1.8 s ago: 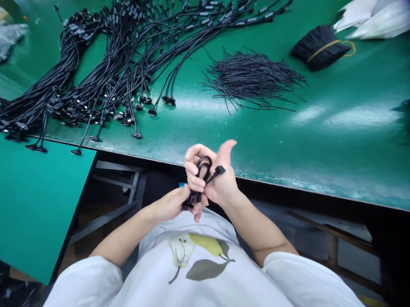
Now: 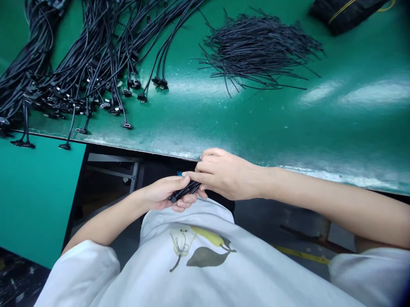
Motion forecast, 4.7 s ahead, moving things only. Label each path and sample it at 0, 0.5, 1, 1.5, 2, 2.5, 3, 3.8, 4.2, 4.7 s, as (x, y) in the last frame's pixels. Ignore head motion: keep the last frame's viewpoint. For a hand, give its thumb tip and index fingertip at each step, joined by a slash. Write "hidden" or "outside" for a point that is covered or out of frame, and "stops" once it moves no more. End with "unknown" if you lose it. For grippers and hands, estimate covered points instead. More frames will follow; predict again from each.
black cable with connectors: (185, 190) (187, 190) (168, 141) (182, 154) (192, 172) (193, 123) (191, 121) (185, 156) (171, 142) (169, 173)
black twist tie: hidden hidden hidden hidden hidden hidden (266, 43) (200, 116) (172, 148) (171, 171)
left hand: (192, 175)/(205, 196) (196, 182)/(201, 191) (171, 142)/(176, 144) (183, 158)/(182, 170) (197, 173)/(193, 185) (197, 132)/(196, 145) (193, 123)/(197, 132) (184, 159)/(193, 159) (169, 145)/(185, 136) (175, 161)/(188, 159)
right hand: (200, 184)/(190, 178) (200, 178)/(192, 175) (172, 167)/(172, 158) (188, 158)/(178, 151) (196, 177)/(203, 171) (252, 49)/(242, 56) (264, 47)/(259, 55) (188, 165)/(187, 159) (172, 152)/(181, 158) (175, 172)/(182, 178)

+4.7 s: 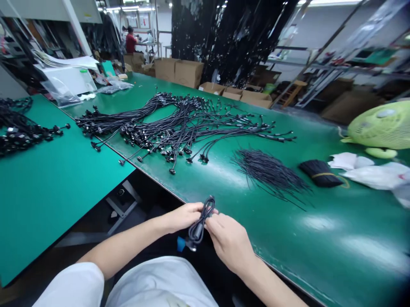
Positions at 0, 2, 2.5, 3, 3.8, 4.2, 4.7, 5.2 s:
black cable with connectors: hidden hidden (217, 198) (159, 146) (182, 169) (202, 205) (207, 212) (211, 226)
left hand: (208, 214)/(217, 219) (177, 155)/(179, 150) (197, 232)/(192, 242) (142, 178)/(145, 181) (160, 175)/(169, 170) (202, 215)/(205, 221) (201, 211)/(198, 226) (213, 240)/(207, 253)
right hand: (213, 222)/(212, 232) (307, 210)/(295, 204) (210, 179)/(206, 169) unknown

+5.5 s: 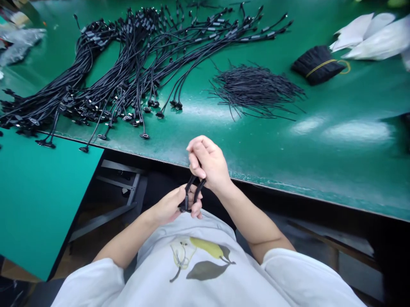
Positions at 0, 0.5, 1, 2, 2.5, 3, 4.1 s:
black cable with connectors: (193, 188) (195, 187) (197, 178) (198, 148) (202, 147) (198, 154) (190, 140)
black twist tie: hidden hidden hidden (271, 80) (241, 113) (239, 123) (188, 152)
left hand: (188, 188)/(201, 199) (195, 187)/(189, 198) (196, 180)/(190, 190) (199, 152)/(197, 162) (203, 152)/(204, 142) (199, 159)/(202, 149) (192, 158)/(197, 142)
right hand: (192, 145)/(186, 153) (199, 188)/(192, 185) (203, 178)/(208, 180) (274, 79)/(270, 82) (241, 122)/(236, 123) (239, 129)/(236, 130) (190, 155)/(193, 162)

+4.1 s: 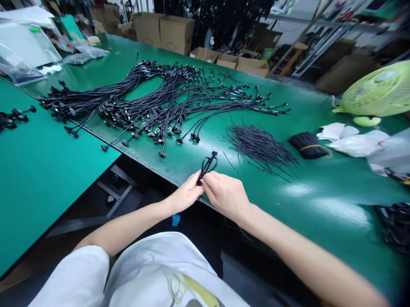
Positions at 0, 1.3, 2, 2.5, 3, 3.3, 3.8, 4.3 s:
black cable with connectors: (205, 171) (207, 180) (266, 212) hidden hidden hidden hidden hidden
black cable with connectors: hidden hidden hidden hidden hidden (174, 119) (171, 119) (172, 156)
black twist tie: (201, 180) (207, 186) hidden hidden hidden hidden hidden hidden
left hand: (203, 186)/(210, 174) (210, 185)/(210, 178) (213, 177)/(210, 164) (160, 131)/(158, 121) (151, 127)/(152, 125) (173, 144)/(177, 147) (98, 174)/(103, 184) (152, 176)/(160, 173)
right hand: (203, 184)/(203, 190) (211, 190)/(211, 202) (276, 184)/(279, 179) unknown

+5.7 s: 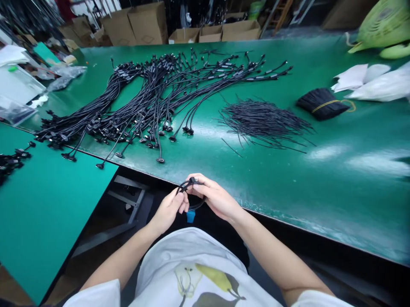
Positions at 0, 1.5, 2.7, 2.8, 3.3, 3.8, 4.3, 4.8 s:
black cable with connectors: (191, 189) (192, 223) (192, 173) (198, 172) (212, 169) (212, 167) (219, 185) (211, 196)
black twist tie: hidden hidden hidden hidden (317, 129) (238, 168) (224, 171) (209, 173)
left hand: (182, 189)/(185, 200) (191, 207)/(192, 222) (191, 176)/(189, 186) (196, 175)/(194, 187) (212, 173)/(214, 181) (213, 173)/(217, 166) (210, 196)/(220, 196) (208, 203)/(211, 208)
right hand: (192, 186)/(187, 186) (202, 216)/(189, 206) (308, 128)/(295, 129) (316, 125)/(311, 125) (319, 135)/(313, 136) (243, 169)/(233, 163) (211, 205)/(205, 199) (208, 208)/(209, 209)

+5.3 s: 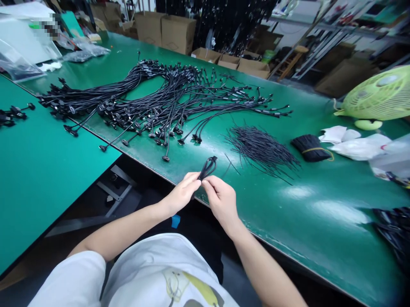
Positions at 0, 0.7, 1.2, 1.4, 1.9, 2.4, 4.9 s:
black cable with connectors: (205, 172) (192, 203) (212, 189) (211, 190) (222, 192) (246, 202) hidden
black twist tie: (201, 180) (199, 197) (209, 198) (217, 200) (224, 194) hidden hidden
left hand: (201, 181)/(210, 172) (197, 193)/(200, 195) (207, 198)/(209, 186) (213, 195)/(212, 185) (222, 199)/(220, 187) (243, 205)/(237, 221) (122, 175)/(123, 187)
right hand: (204, 182)/(201, 189) (200, 196)/(198, 204) (213, 194)/(211, 208) (224, 197)/(217, 206) (232, 191)/(230, 191) (260, 183)/(245, 185) (198, 91)/(194, 96)

